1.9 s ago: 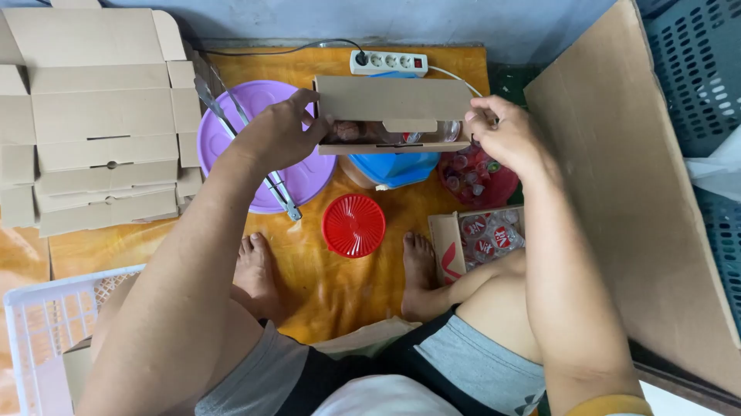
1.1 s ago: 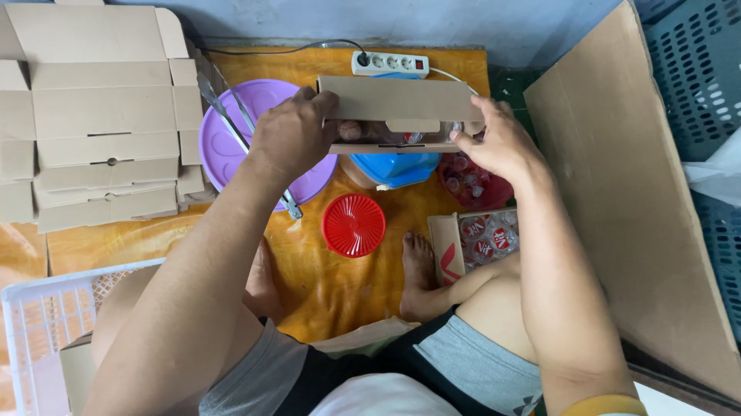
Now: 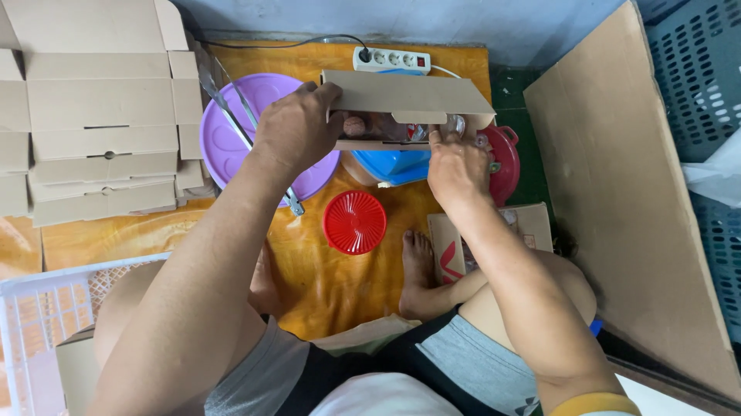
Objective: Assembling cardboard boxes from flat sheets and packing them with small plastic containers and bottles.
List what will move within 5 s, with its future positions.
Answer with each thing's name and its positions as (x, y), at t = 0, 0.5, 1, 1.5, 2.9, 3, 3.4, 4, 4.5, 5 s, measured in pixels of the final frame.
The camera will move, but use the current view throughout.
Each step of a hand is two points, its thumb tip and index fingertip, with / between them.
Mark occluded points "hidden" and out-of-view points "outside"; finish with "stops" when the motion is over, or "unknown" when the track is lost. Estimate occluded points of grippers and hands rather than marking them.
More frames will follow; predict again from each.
left hand: (336, 117)/(332, 100) (336, 122)/(332, 99) (344, 129)/(332, 106) (343, 133)/(331, 109) (347, 139)/(334, 113) (348, 138)/(335, 114) (349, 136)/(335, 117) (366, 124)/(306, 127) (400, 119)/(364, 139) (397, 120)/(368, 135)
right hand: (439, 150)/(433, 137) (433, 153)/(433, 146) (455, 150)/(454, 146) (422, 141)/(421, 115) (405, 141)/(415, 133) (404, 141)/(413, 134) (407, 140)/(411, 134) (413, 152)/(414, 130) (408, 156)/(413, 130) (464, 112)/(466, 137)

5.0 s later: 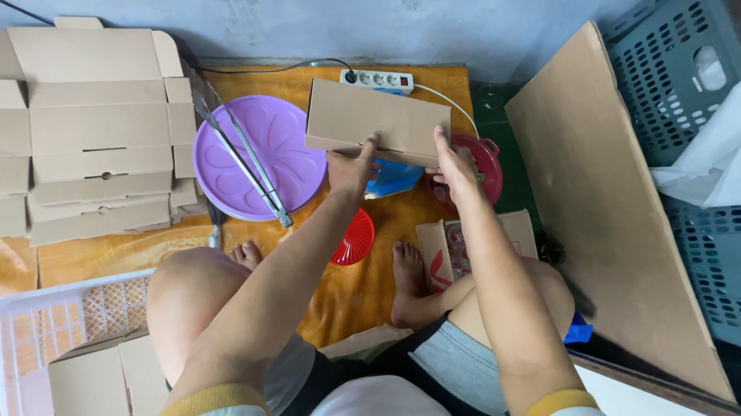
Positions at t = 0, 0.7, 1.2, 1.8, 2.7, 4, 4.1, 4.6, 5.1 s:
filled brown cardboard box: (377, 122) (327, 70) (60, 118) outside outside outside stops
feather duster with blue handle: (214, 213) (214, 213) (214, 213) (214, 213) (214, 213) (204, 180) (206, 174) (194, 172) (57, 161)
left hand: (374, 137)/(349, 152) (313, 96)/(290, 101) outside outside outside (212, 215)/(206, 212) (217, 216)/(203, 213) (205, 203)/(200, 214) (83, 222)/(104, 221)
right hand: (435, 127)/(440, 151) (405, 104)/(398, 124) (365, 92)/(347, 74) (342, 117)/(328, 112) (303, 154)/(299, 159) (305, 284)/(294, 258) (304, 286)/(290, 261) (321, 285)/(311, 264) (260, 286)/(247, 270)

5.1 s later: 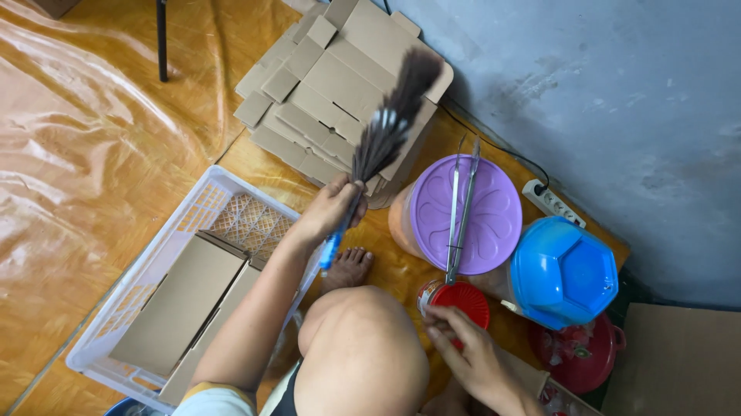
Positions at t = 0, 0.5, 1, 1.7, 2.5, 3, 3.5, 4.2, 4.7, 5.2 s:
feather duster with blue handle: (383, 136) (351, 126) (400, 107) (418, 116) (390, 140) (383, 110) (386, 82) (345, 117) (326, 137) (388, 117)
die-cut cardboard box sheet: (360, 92) (360, 92) (359, 94) (357, 93) (359, 92) (349, 79) (319, 52) (345, 115) (338, 115) (333, 118)
left hand: (356, 184)/(365, 193) (349, 160)/(338, 155) (303, 134)/(299, 137) (313, 144)/(307, 142) (347, 150)/(347, 149) (347, 121)/(345, 123) (272, 49)/(270, 38) (262, 124)/(254, 125) (273, 120)/(265, 119) (263, 123)/(264, 122)
right hand: (433, 336)/(425, 311) (366, 215)/(370, 215) (373, 194)/(379, 196) (372, 176)/(380, 180) (391, 233)/(382, 234) (384, 224)/(372, 221) (382, 228)/(380, 206) (351, 206)/(358, 203) (346, 220)/(350, 220) (360, 195)/(369, 196)

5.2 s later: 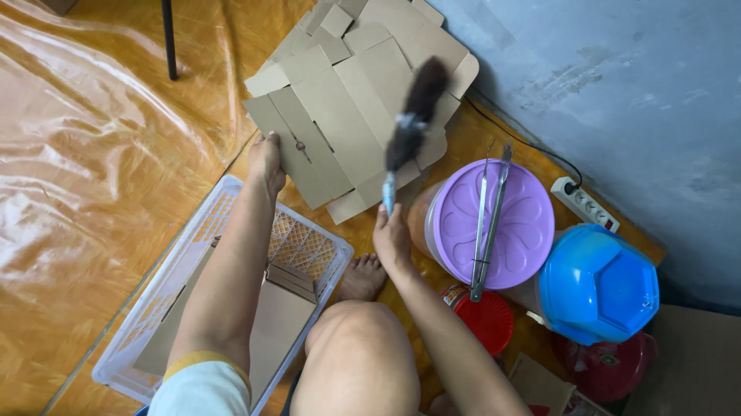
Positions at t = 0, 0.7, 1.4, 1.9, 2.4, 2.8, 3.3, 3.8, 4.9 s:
feather duster with blue handle: (411, 125) (434, 118) (400, 120) (286, 158) (437, 147) (421, 170) (433, 247) stops
die-cut cardboard box sheet: (347, 118) (305, 55) (332, 96) (323, 109) (310, 89) (265, 66) (464, 89) outside outside
left hand: (275, 130)/(275, 127) (284, 60)/(284, 29) (290, 159)/(295, 149) (261, 121)/(266, 139) (251, 115)/(266, 125) (218, 105)/(244, 109) (347, 118)/(382, 104) outside (724, 236)/(717, 198)
right hand: (379, 209)/(388, 208) (397, 224)/(389, 227) (380, 212)/(386, 209) (355, 236)/(360, 222) (380, 233)/(390, 224) (351, 249)/(366, 237) (520, 273)/(549, 227) outside outside

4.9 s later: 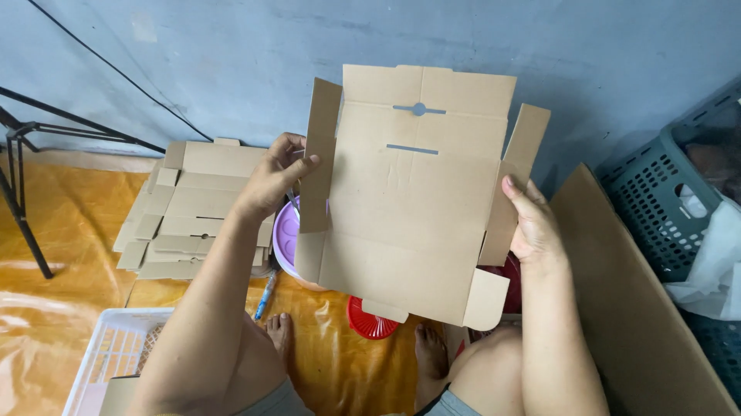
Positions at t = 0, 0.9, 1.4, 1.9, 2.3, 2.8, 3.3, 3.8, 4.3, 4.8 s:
die-cut cardboard box sheet: (408, 194) (398, 208) (404, 217) (399, 222) (394, 228) (396, 230) (397, 233) (393, 236) (387, 246) (378, 261)
left hand: (320, 160)/(315, 147) (309, 131)/(326, 139) (342, 149)/(343, 158) (340, 142)/(332, 136) (336, 141)/(333, 148) (322, 130)/(333, 150) (333, 132)/(343, 150) (332, 149)/(334, 149) (338, 175)/(337, 164) (363, 205)/(363, 195)
right hand: (502, 179)/(504, 174) (515, 174)/(502, 168) (498, 176)/(476, 176) (488, 177)/(494, 164) (485, 173)/(479, 177) (506, 152)/(499, 161) (507, 160)/(498, 167) (490, 172)/(470, 167) (462, 194)/(468, 182) (437, 205)/(438, 194)

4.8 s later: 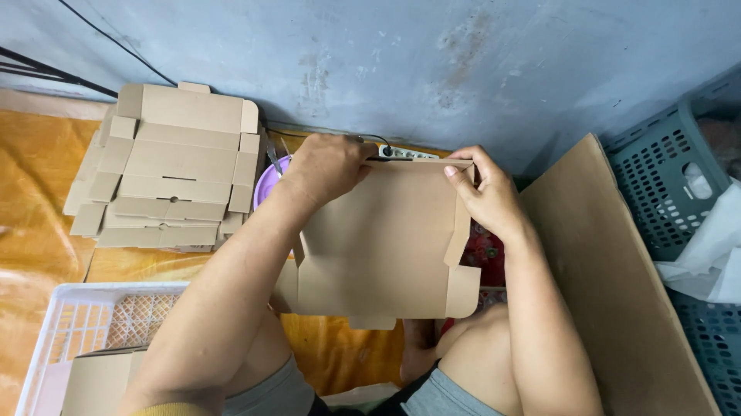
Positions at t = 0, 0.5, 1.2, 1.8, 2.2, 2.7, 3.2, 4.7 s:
die-cut cardboard box sheet: (380, 231) (382, 232) (381, 64) (434, 67) (414, 93) (419, 108) (423, 111) (420, 117)
left hand: (364, 168)/(365, 156) (365, 162)/(369, 158) (321, 87)/(323, 98) (285, 59)/(331, 41) (298, 66)/(315, 45) (311, 75)/(331, 68) (318, 80)/(336, 74) (315, 79)/(317, 68)
right hand: (448, 171)/(449, 159) (449, 174)/(450, 162) (437, 171)/(427, 182) (478, 151)/(499, 116) (499, 157)/(516, 109) (541, 133)/(516, 120) (543, 133)/(515, 126) (532, 130)/(513, 132)

